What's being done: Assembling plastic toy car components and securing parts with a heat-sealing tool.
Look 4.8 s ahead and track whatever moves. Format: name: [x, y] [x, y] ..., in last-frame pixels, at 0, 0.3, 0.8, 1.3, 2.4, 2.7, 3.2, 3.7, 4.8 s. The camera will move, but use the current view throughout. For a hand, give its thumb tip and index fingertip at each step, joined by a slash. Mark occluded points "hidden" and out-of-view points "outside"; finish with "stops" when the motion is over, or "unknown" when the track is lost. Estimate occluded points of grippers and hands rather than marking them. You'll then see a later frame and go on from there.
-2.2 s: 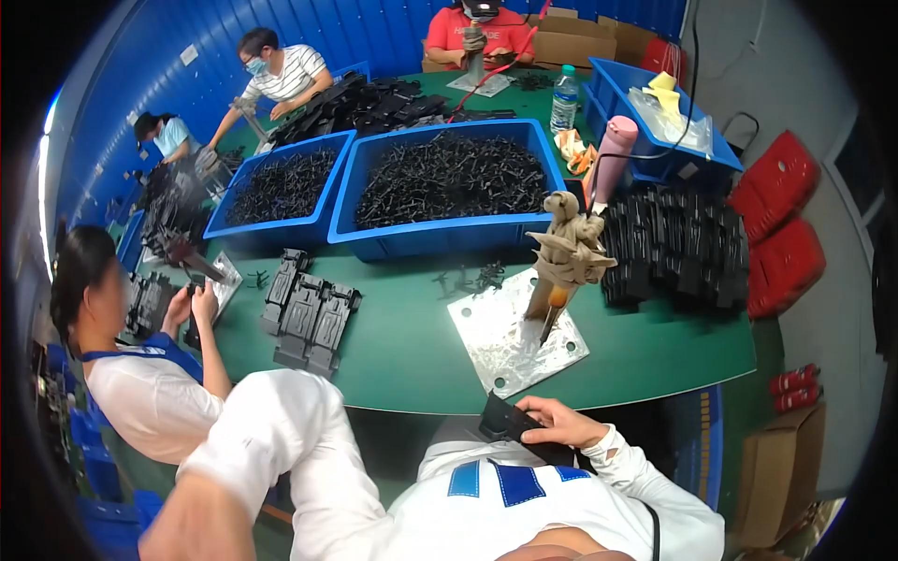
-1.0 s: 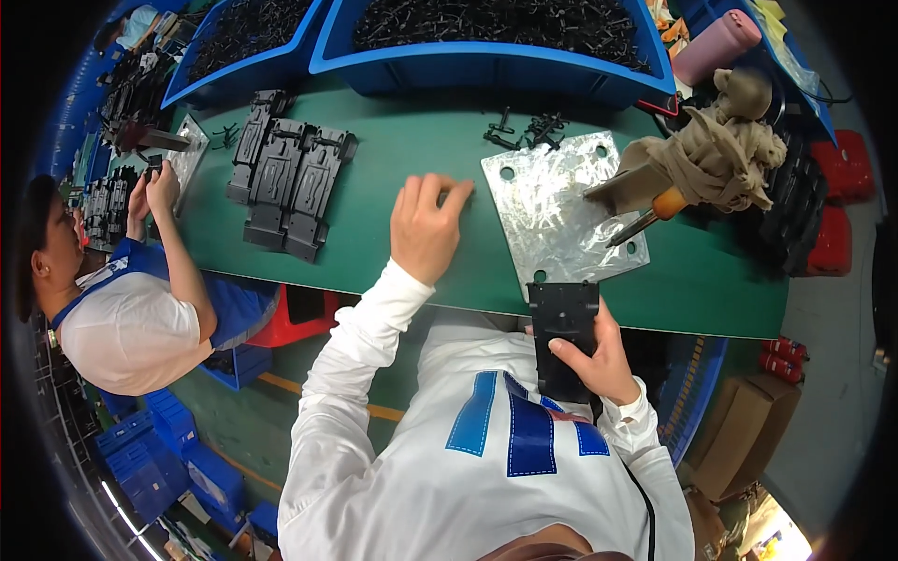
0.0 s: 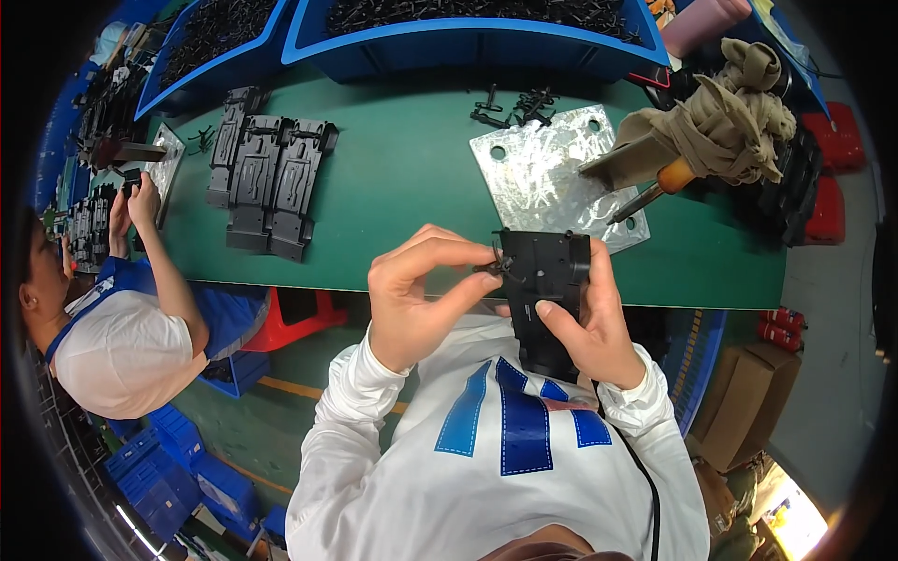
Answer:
black plastic toy car chassis: [544, 297] [553, 291] [544, 299] [540, 304] [566, 300] [576, 301] [596, 323] [608, 333] [612, 339]
small black plastic axle piece: [501, 265] [439, 203] [446, 225] [527, 278] [551, 293] [574, 300] [590, 319] [607, 331] [612, 336]
left hand: [484, 279]/[485, 258] [452, 216]/[433, 222] [428, 223]/[436, 208] [496, 297]/[509, 273] [527, 306]/[546, 303] [550, 342]/[575, 315] [576, 333]/[572, 283] [587, 343]/[583, 305] [593, 354]/[599, 315]
right hand: [542, 302]/[551, 240] [547, 294]/[559, 235] [544, 296]/[551, 240] [539, 311]/[548, 238] [558, 332]/[566, 257] [588, 308]/[589, 283] [620, 309]/[615, 295] [645, 330]/[623, 305] [647, 351]/[633, 312]

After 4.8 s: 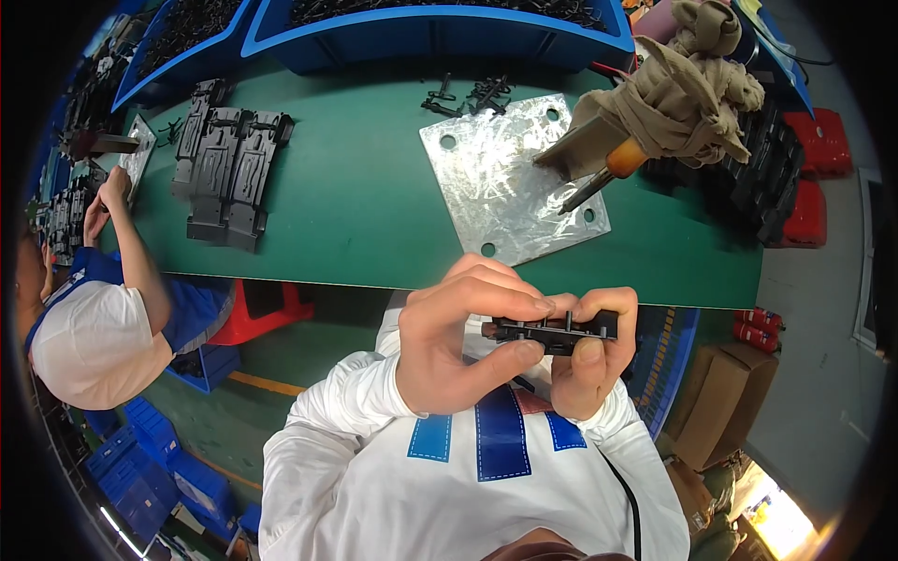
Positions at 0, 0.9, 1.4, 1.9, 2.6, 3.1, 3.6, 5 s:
black plastic toy car chassis: [551, 334] [560, 338] [557, 355] [555, 338] [573, 344] [550, 321] [560, 333] [562, 335]
small black plastic axle piece: [550, 331] [556, 339] [555, 360] [558, 339] [571, 349] [563, 323] [562, 340] [562, 343]
left hand: [531, 350]/[534, 307] [537, 354]/[539, 318] [532, 386]/[529, 359] [540, 381]/[557, 314] [551, 374]/[552, 319] [529, 339]/[544, 266] [528, 348]/[545, 292] [525, 347]/[533, 294]
right hand: [589, 349]/[580, 306] [589, 363]/[586, 312] [579, 363]/[577, 324] [620, 328]/[587, 300] [618, 340]/[583, 305] [596, 299]/[584, 292] [613, 317]/[580, 298] [604, 325]/[588, 303]

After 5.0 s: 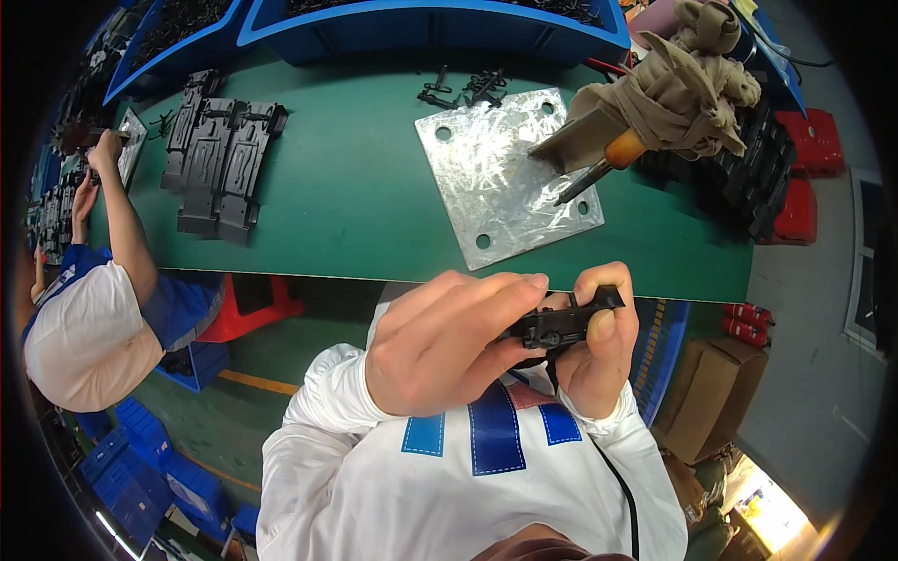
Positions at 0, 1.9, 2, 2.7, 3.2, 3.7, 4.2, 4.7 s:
black plastic toy car chassis: [561, 325] [485, 347] [484, 348] [487, 312] [486, 319] [493, 308] [506, 310] [508, 323]
small black plastic axle piece: [561, 334] [476, 273] [475, 273] [489, 257] [492, 293] [510, 309] [515, 316] [513, 333]
left hand: [523, 338]/[534, 283] [451, 293]/[451, 275] [450, 295]/[450, 276] [445, 290]/[439, 206] [457, 307]/[465, 256] [461, 326]/[484, 323] [468, 340]/[493, 332] [484, 349]/[481, 294]
right hand: [603, 314]/[586, 295] [509, 226]/[459, 242] [509, 227]/[459, 243] [522, 216]/[488, 223] [534, 243]/[491, 241] [545, 279]/[501, 252] [547, 293]/[512, 266] [559, 324]/[535, 264]

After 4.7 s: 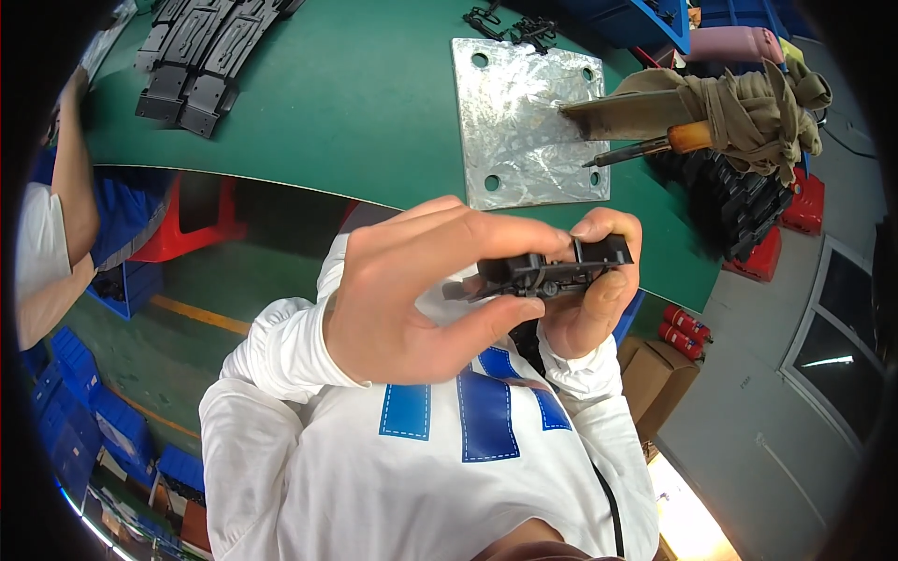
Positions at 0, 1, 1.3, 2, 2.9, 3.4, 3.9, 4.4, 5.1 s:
black plastic toy car chassis: [551, 272] [525, 279] [517, 283] [532, 280] [546, 266] [549, 263] [543, 250] [539, 250] [531, 353]
small black plastic axle piece: [556, 285] [516, 290] [501, 292] [516, 291] [536, 274] [549, 259] [534, 248] [533, 248] hidden
left hand: [514, 298]/[540, 230] [491, 297]/[491, 243] [472, 298]/[477, 246] [483, 296]/[493, 242] [507, 283]/[522, 228] [516, 269]/[536, 203] [490, 252]/[520, 179] [488, 260]/[504, 186] [466, 398]/[495, 323]
right hand: [619, 283]/[576, 216] [529, 317]/[578, 197] [511, 307]/[572, 218] [547, 303]/[570, 220] [568, 268]/[584, 217] [584, 253]/[590, 206] [575, 239]/[586, 200] [570, 236]/[573, 193] [504, 248]/[437, 255]

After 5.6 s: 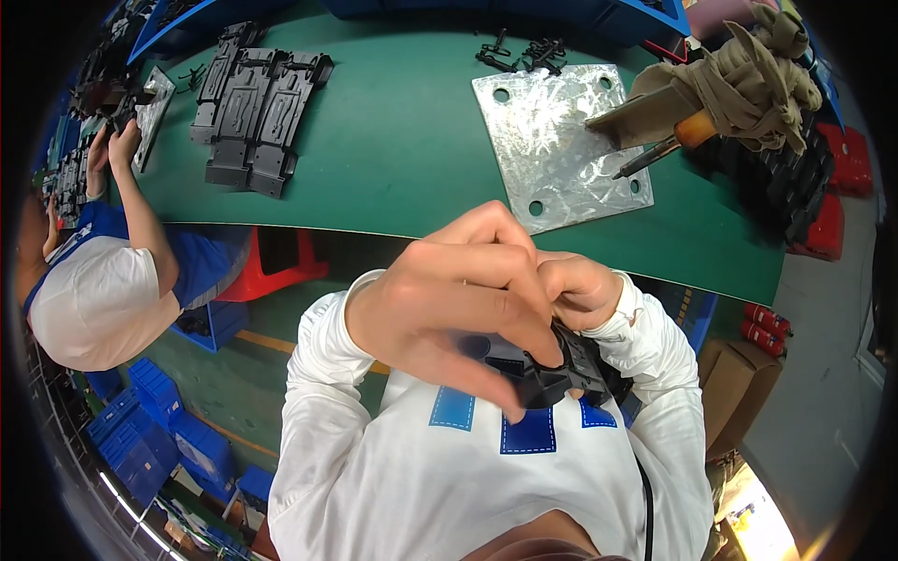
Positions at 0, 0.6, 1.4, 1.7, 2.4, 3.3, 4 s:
black plastic toy car chassis: [567, 367] [572, 368] [567, 361] [569, 350] [595, 348] [632, 299] [621, 278]
left hand: [509, 415]/[536, 357] [518, 408]/[539, 341] [529, 400]/[547, 331] [537, 393]/[548, 320] [555, 382]/[569, 320] [588, 285]/[591, 239] [583, 225]/[566, 196]
right hand: [530, 296]/[481, 304] [544, 282]/[498, 301] [535, 295]/[510, 306] [573, 323]/[528, 262] [589, 380]/[590, 312] [666, 274]/[614, 241] [638, 218]/[590, 206]

